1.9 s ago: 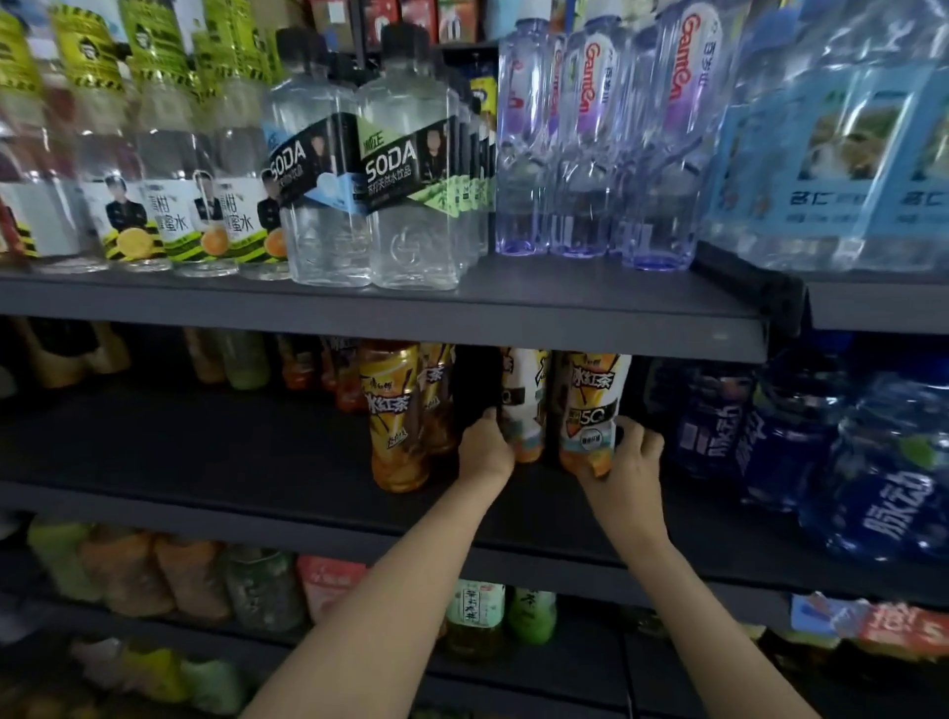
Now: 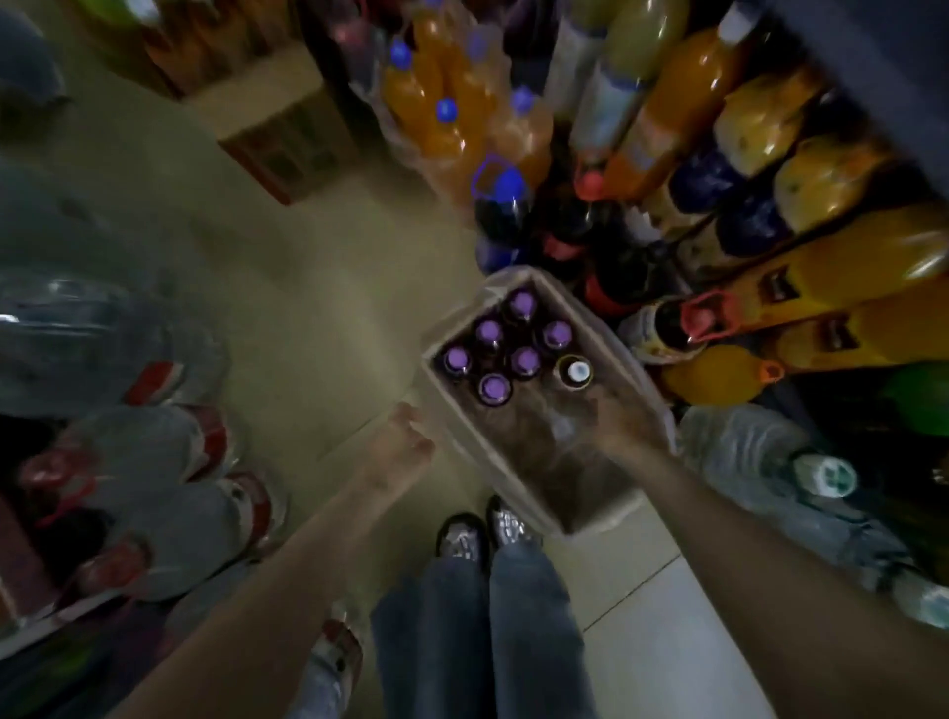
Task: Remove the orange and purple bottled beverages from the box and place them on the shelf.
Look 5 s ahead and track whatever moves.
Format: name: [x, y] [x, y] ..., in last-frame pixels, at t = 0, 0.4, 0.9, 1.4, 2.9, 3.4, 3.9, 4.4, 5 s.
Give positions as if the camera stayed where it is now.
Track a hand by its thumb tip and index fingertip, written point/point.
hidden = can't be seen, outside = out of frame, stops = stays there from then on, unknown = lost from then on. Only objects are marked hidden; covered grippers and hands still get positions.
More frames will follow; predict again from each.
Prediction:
white-and-yellow label iced tea bottle: [572, 375] [557, 387] hidden hidden hidden hidden hidden hidden hidden
purple-capped orange tea bottle: [523, 363] [523, 363] [523, 363] [523, 363] [523, 363] [523, 363] [523, 363] [523, 363] [544, 367]
left hand: [423, 443]/[426, 425] [447, 436]/[444, 424] unknown
right hand: [585, 414]/[588, 393] [560, 387]/[567, 366] unknown

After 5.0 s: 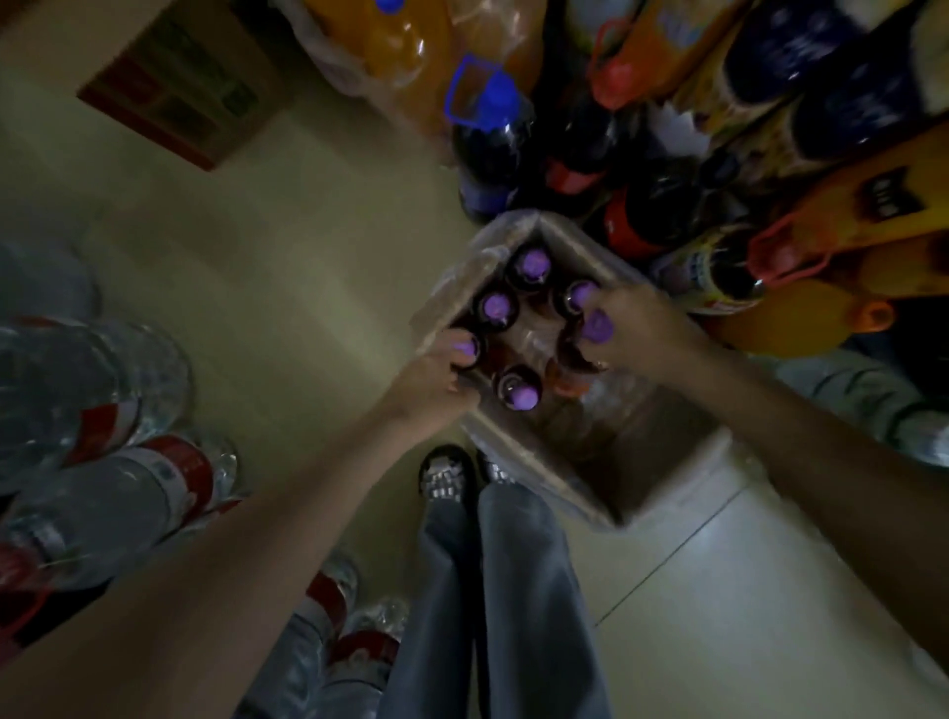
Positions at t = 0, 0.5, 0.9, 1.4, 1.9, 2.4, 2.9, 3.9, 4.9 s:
purple-capped orange tea bottle: [519, 390] [447, 336] [496, 328] [498, 326] [506, 325] [765, 297] hidden hidden hidden
purple-capped orange tea bottle: [580, 356] [582, 403] [565, 390] [566, 411] [563, 413] outside hidden hidden hidden
left hand: [475, 394]/[470, 343] [504, 361]/[469, 310] [525, 352]/[522, 313] [557, 360]/[539, 319] [543, 366]/[536, 321] outside unknown
right hand: [581, 339]/[589, 319] [591, 356]/[597, 353] [568, 409]/[580, 372] [579, 424]/[584, 378] [579, 434]/[587, 386] outside unknown

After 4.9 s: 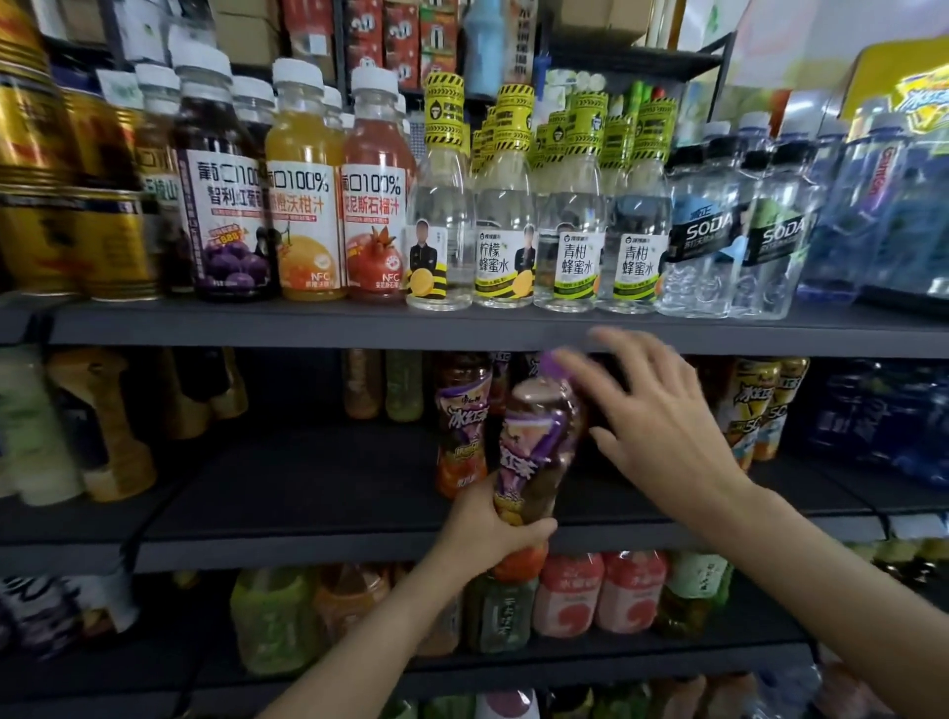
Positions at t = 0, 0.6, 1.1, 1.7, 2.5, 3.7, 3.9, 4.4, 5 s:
purple-capped orange tea bottle: [463, 422] [463, 420] [470, 402] [463, 396] stops
purple-capped orange tea bottle: [532, 460] [564, 432] [520, 408] [516, 399] stops
left hand: [553, 520]/[540, 484] [484, 468]/[440, 434] [486, 432]/[457, 413] [426, 478]/[409, 452] unknown
right hand: [593, 440]/[572, 355] [541, 437]/[580, 422] [500, 434]/[534, 412] [516, 465]/[522, 448] outside outside outside outside outside

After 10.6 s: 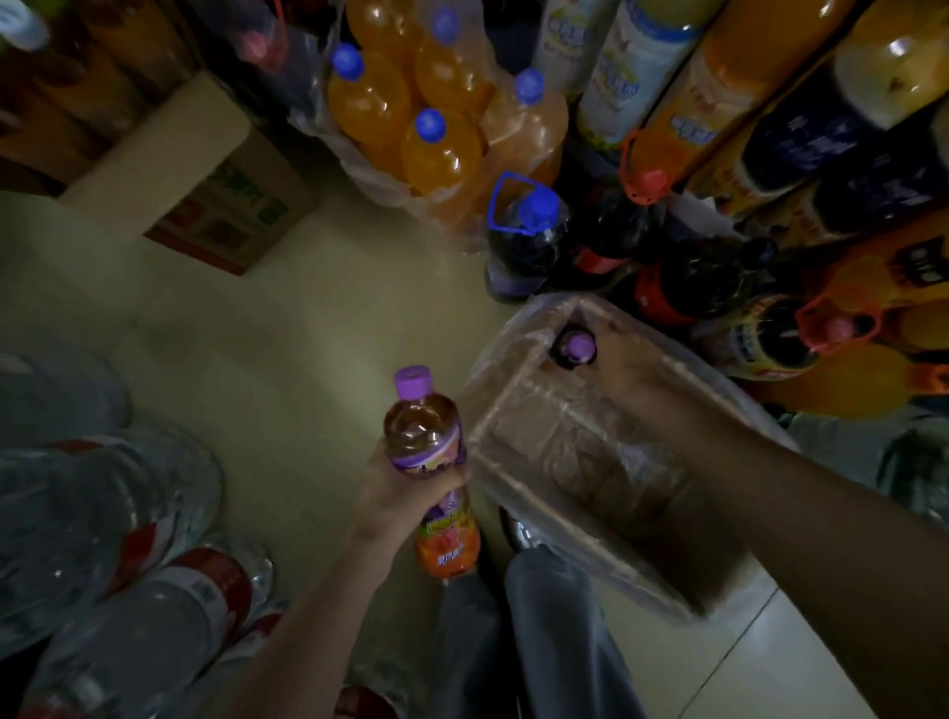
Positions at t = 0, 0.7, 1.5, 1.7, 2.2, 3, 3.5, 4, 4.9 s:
purple-capped orange tea bottle: [432, 474] [450, 469] hidden hidden hidden hidden hidden hidden hidden
purple-capped orange tea bottle: [574, 348] [557, 422] hidden hidden hidden hidden hidden hidden hidden
left hand: [468, 482]/[444, 441] [500, 503]/[450, 454] unknown
right hand: [573, 368]/[590, 313] [555, 421]/[581, 372] unknown

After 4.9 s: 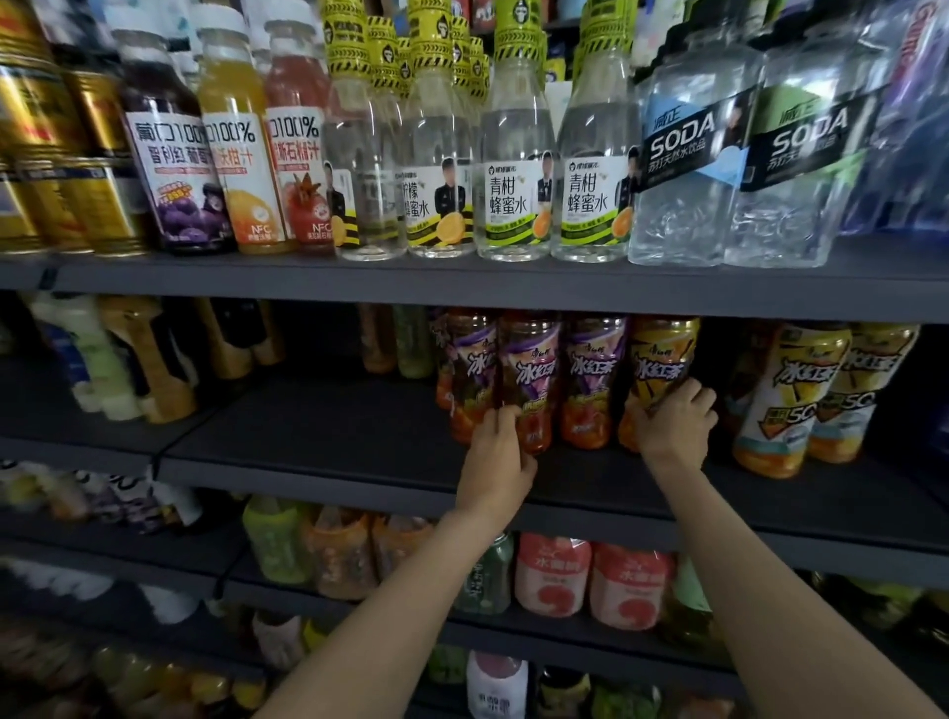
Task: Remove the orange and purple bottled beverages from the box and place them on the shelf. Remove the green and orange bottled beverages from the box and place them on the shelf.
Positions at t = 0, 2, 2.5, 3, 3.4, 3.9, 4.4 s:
yellow-label iced tea bottle: [657, 378] hidden hidden hidden hidden hidden outside
purple-capped orange tea bottle: [528, 381] hidden hidden hidden hidden hidden outside
left hand: [524, 448]/[519, 404] outside outside outside outside outside outside
right hand: [631, 398]/[689, 387] outside unknown

